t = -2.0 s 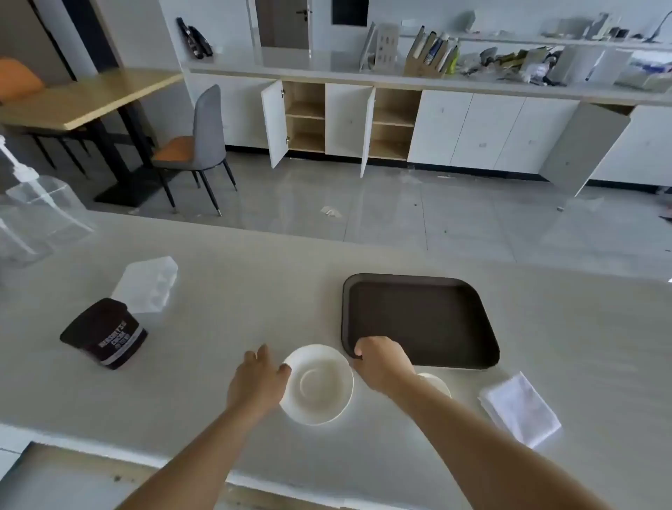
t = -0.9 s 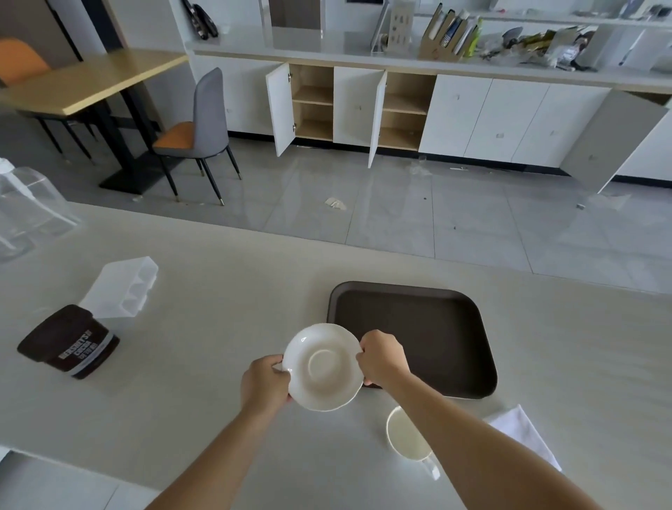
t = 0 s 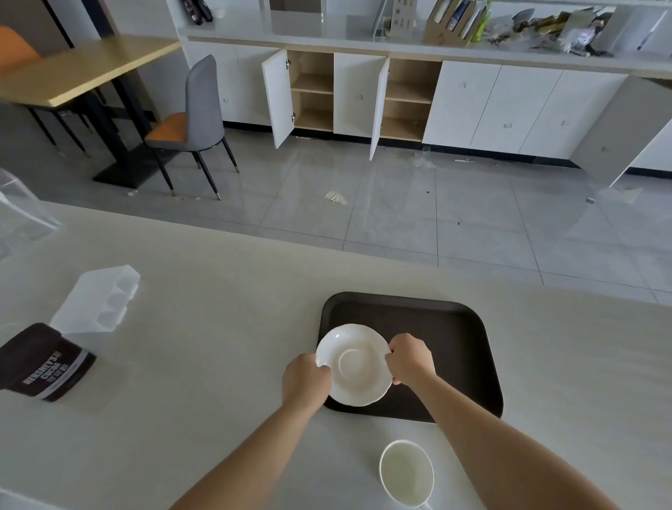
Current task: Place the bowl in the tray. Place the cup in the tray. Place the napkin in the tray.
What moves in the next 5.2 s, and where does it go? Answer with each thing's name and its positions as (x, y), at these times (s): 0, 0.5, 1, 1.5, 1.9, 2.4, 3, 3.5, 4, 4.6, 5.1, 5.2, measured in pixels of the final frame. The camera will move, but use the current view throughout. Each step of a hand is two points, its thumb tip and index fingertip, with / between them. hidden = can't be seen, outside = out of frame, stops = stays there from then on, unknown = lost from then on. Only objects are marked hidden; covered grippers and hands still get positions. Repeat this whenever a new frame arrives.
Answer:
white cup with handle: (406, 474) (406, 474) (406, 474) (406, 474) (405, 471) (421, 420) (419, 376) stops
folded white napkin: (528, 488) (528, 488) (528, 488) (528, 488) (528, 488) (528, 488) (528, 488) (528, 488) (528, 488) (512, 488) (529, 449) (524, 427)
left hand: (318, 373)/(316, 376) (316, 377)/(318, 379) (292, 413)/(283, 383) (297, 413)/(281, 385) stops
right hand: (401, 363)/(390, 364) (396, 359)/(389, 365) (416, 401)/(416, 395) (451, 502)/(437, 492) (421, 498)/(432, 508) (445, 451)/(449, 464) (439, 397)/(439, 410) (437, 399)/(441, 406) (529, 455)/(528, 446) (510, 485)/(540, 481) (536, 439)/(552, 439) (531, 415)/(547, 413)

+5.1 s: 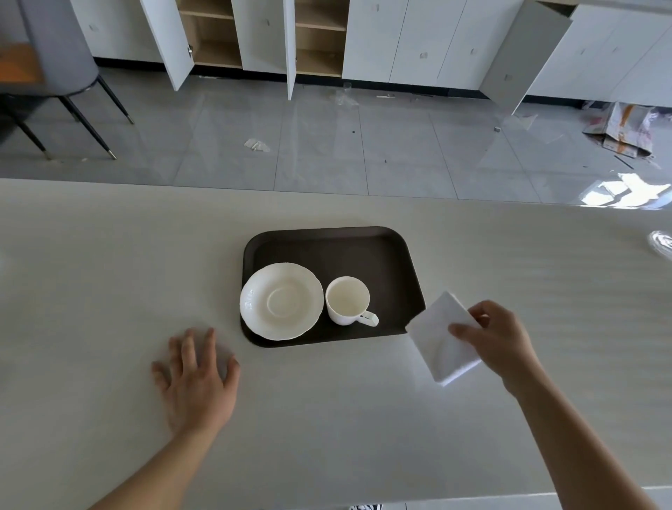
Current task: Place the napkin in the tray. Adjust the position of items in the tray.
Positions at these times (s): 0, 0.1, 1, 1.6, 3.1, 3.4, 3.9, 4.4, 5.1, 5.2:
white shallow bowl: (281, 301) (281, 301) (281, 301) (281, 301) (283, 300) (282, 288) (280, 269) (278, 265) stops
folded white napkin: (445, 338) (440, 320) (406, 297) (397, 309) stops
right hand: (451, 329)/(463, 325) (446, 310)/(458, 305) (417, 280)/(414, 270) (385, 263)/(382, 259) (309, 272)/(306, 272) (310, 261)/(307, 263) (313, 252)/(310, 252) (314, 247)/(310, 248) (375, 263)/(366, 263) (387, 285)/(376, 289)

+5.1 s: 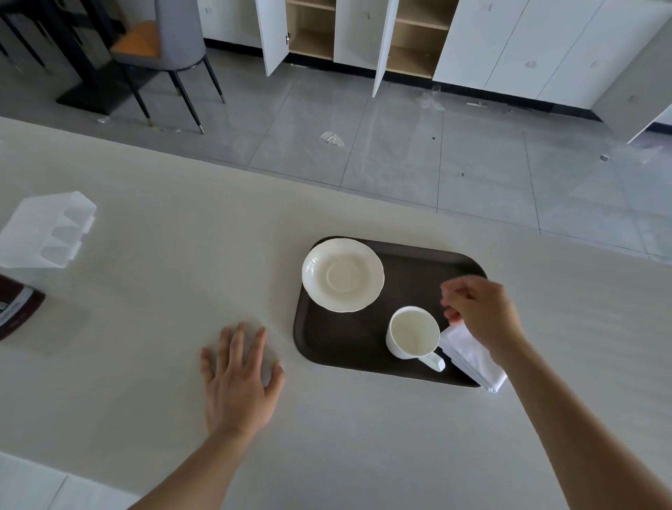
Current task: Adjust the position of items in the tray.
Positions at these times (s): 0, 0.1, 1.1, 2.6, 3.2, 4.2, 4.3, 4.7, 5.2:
white cup with handle: (413, 333) (413, 333) (418, 296) (410, 277) stops
folded white napkin: (475, 355) (475, 355) (475, 355) (475, 355) (475, 355) (475, 319) (468, 311) (454, 303) (449, 305)
right hand: (453, 299)/(443, 298) (463, 328)/(451, 331) (432, 317)/(436, 331) (402, 295)/(408, 309) (453, 332)/(452, 337) (508, 317)/(505, 328) (500, 308)/(495, 317) (479, 297)/(481, 289) (472, 310)/(479, 299)

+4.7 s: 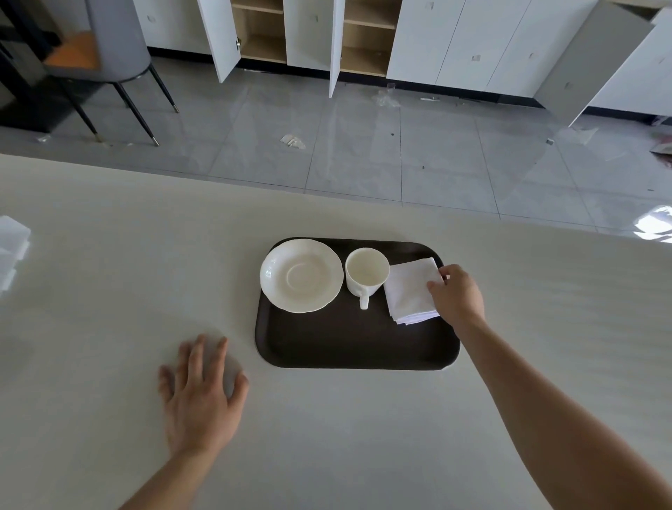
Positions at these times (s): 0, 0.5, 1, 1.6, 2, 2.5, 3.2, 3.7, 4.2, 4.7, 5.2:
folded white napkin: (414, 291) (410, 295) (416, 296) (421, 293) (420, 279) (419, 278) (414, 278) stops
left hand: (239, 377)/(221, 347) (240, 375)/(221, 347) (378, 365)/(379, 351) (385, 344)/(399, 336) (391, 320)/(402, 315) (410, 335)/(403, 301) (415, 334)/(407, 297) (415, 335)/(405, 297) (415, 335)/(405, 295) (413, 336)/(402, 297) (375, 340)/(366, 320)
right hand: (436, 283)/(437, 275) (430, 296)/(436, 285) (440, 304)/(438, 290) (438, 316)/(440, 305) (433, 303)/(439, 296) (435, 301)/(439, 294) (426, 287)/(422, 261) (430, 303)/(421, 281) (393, 289)/(384, 255) (429, 294)/(426, 288) (431, 300)/(431, 289)

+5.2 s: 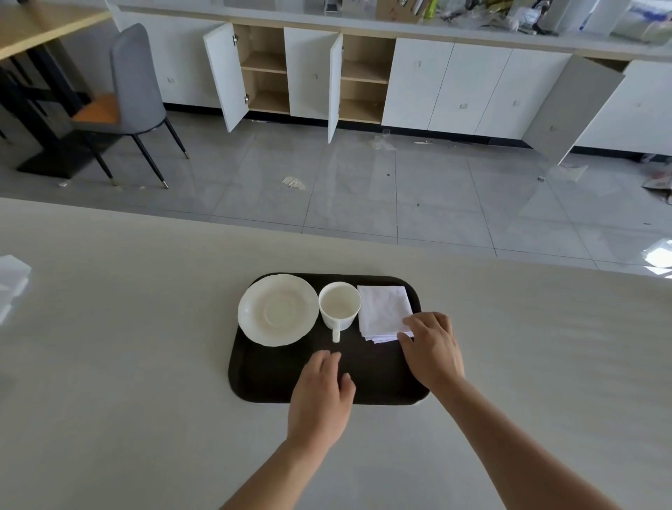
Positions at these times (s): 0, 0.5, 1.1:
left hand: (345, 374)/(338, 354) (351, 372)/(339, 339) (394, 373)/(385, 332)

